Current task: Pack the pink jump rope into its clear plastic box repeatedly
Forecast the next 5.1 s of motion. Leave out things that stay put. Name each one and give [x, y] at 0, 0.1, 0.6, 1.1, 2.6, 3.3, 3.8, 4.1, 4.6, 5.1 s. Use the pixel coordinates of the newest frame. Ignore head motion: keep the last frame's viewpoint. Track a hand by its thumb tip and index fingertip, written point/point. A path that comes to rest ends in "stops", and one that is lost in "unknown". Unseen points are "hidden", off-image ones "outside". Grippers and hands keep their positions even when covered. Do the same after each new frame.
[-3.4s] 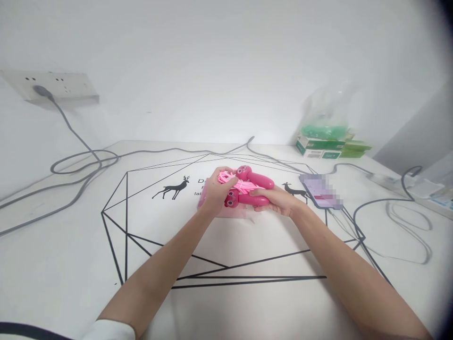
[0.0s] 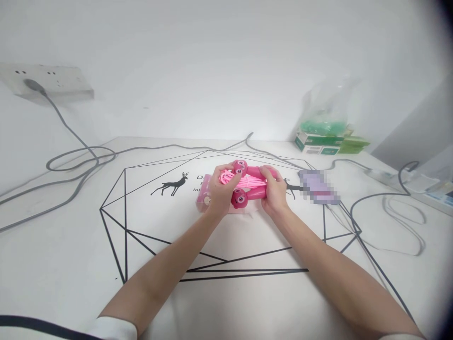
pink jump rope: [248, 183] [250, 183] [267, 176] [270, 181] [264, 185] [264, 192] [264, 191] [261, 195] [255, 194] [253, 195]
left hand: [243, 174]/[235, 170] [245, 175]/[236, 169] [250, 186]/[247, 170] [245, 207]/[250, 182] [241, 196]/[246, 187] [242, 197]/[245, 186] stops
right hand: [261, 167]/[265, 168] [263, 167]/[266, 167] [284, 164]/[287, 165] [284, 168]/[287, 169] [276, 175]/[279, 174] [271, 181]/[271, 180] [272, 183]/[271, 180] [267, 184]/[265, 182] [264, 180]/[263, 182] [265, 180]/[260, 183]

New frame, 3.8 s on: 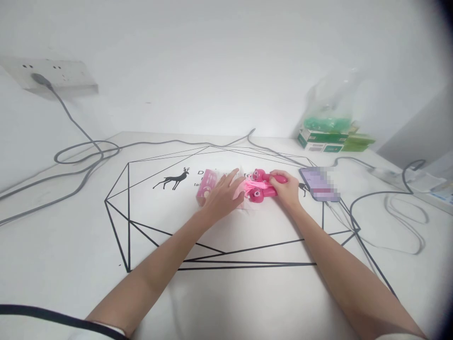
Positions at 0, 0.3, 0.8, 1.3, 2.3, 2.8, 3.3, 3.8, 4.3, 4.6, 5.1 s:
pink jump rope: [263, 187] [260, 190] [254, 190] [252, 191] [255, 189] [254, 190] [253, 190] [249, 190] [251, 189] [247, 189] [246, 188]
left hand: [241, 192]/[245, 180] [241, 191]/[245, 179] [241, 191]/[246, 179] [243, 191]/[247, 178] [243, 191]/[247, 179] [243, 192]/[246, 181] [243, 191]/[247, 179] [242, 192]/[245, 179] [243, 192]/[246, 172] [243, 202]/[241, 179] [243, 204]/[241, 180]
right hand: [272, 179]/[270, 176] [266, 179]/[265, 178] [263, 176]/[262, 177] [264, 175]/[260, 178] [266, 175]/[258, 178] [261, 174]/[252, 178] [254, 200]/[249, 184] [249, 201]/[249, 177] [252, 200]/[258, 174] [251, 200]/[256, 175] [250, 199]/[261, 175]

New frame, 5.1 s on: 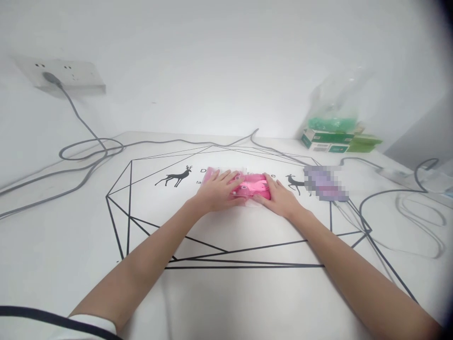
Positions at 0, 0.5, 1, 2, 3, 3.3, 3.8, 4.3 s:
pink jump rope: [249, 186] [248, 188] [246, 188] [240, 188] [235, 188] stops
left hand: [247, 201]/[245, 178] [246, 202]/[244, 178] [246, 202]/[244, 179] [244, 203]/[244, 180] [241, 205]/[242, 182] [239, 204]/[244, 180] stops
right hand: [254, 197]/[264, 173] [248, 196]/[262, 174] [250, 197]/[260, 176] [249, 201]/[246, 180] unknown

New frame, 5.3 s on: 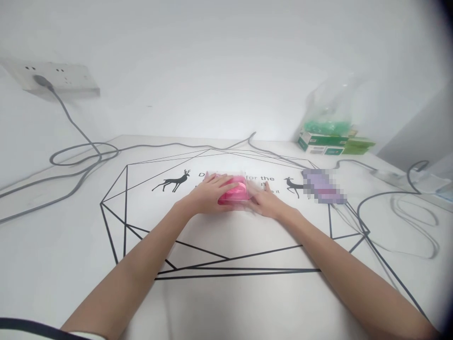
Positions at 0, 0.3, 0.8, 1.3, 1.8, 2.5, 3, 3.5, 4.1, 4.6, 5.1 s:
pink jump rope: [233, 192] [233, 191] [232, 191] [228, 190] [227, 189] [220, 189] stops
left hand: [235, 208]/[240, 186] [235, 209]/[241, 186] [236, 208]/[241, 186] [247, 207]/[248, 186] [243, 206]/[242, 185] [245, 207]/[245, 188] [245, 203]/[250, 192] [243, 205]/[246, 196] [247, 204]/[246, 193] [248, 200]/[247, 192] [245, 198]/[248, 191]
right hand: [243, 202]/[237, 184] [244, 201]/[241, 181] [246, 200]/[239, 183] [250, 199]/[243, 188] [249, 199]/[243, 198] [243, 201]/[240, 196] [253, 191]/[248, 186] [258, 188]/[252, 186] [247, 202]/[241, 196] [249, 200]/[241, 196] [248, 200]/[242, 191]

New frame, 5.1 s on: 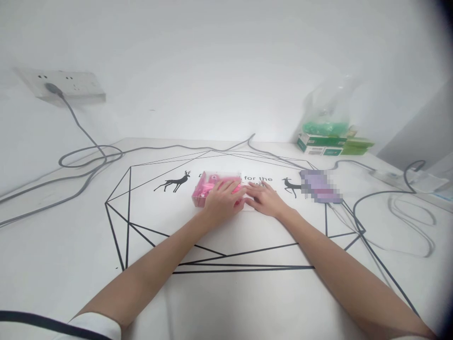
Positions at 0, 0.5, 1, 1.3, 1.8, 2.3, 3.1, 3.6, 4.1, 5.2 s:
left hand: [243, 198]/[246, 191] [243, 205]/[243, 197] [240, 210]/[242, 197] [240, 209]/[242, 197] [241, 209]/[244, 197] [246, 198]/[245, 181] [242, 189]/[246, 182] [242, 190]/[244, 179] [240, 196]/[240, 178] [231, 194]/[225, 177]
right hand: [246, 200]/[240, 191] [249, 196]/[244, 188] [248, 180]/[238, 164] [247, 183]/[240, 172] [246, 193]/[242, 183] [245, 196]/[241, 182] [245, 196]/[241, 184] [250, 187]/[244, 179] [246, 181]/[242, 174] [240, 200]/[233, 182]

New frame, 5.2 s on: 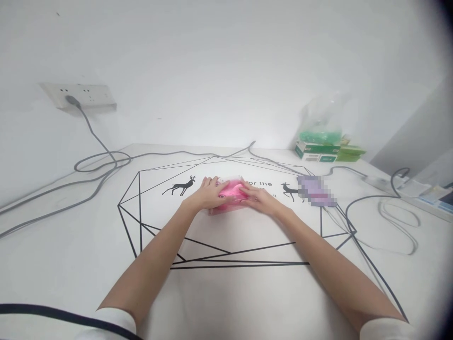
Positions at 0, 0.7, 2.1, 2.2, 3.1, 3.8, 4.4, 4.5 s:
pink jump rope: [229, 194] [231, 197] [236, 203] stops
clear plastic box with pink end: [228, 195] [230, 199] [235, 204] [235, 204] [236, 204] stops
left hand: [235, 198]/[229, 182] [234, 223]/[228, 195] [234, 187]/[241, 184] [234, 187]/[241, 184] stops
right hand: [243, 203]/[236, 187] [243, 197]/[239, 185] [246, 202]/[238, 193] [245, 204]/[238, 194] [245, 193]/[241, 184] [247, 197]/[236, 192] stops

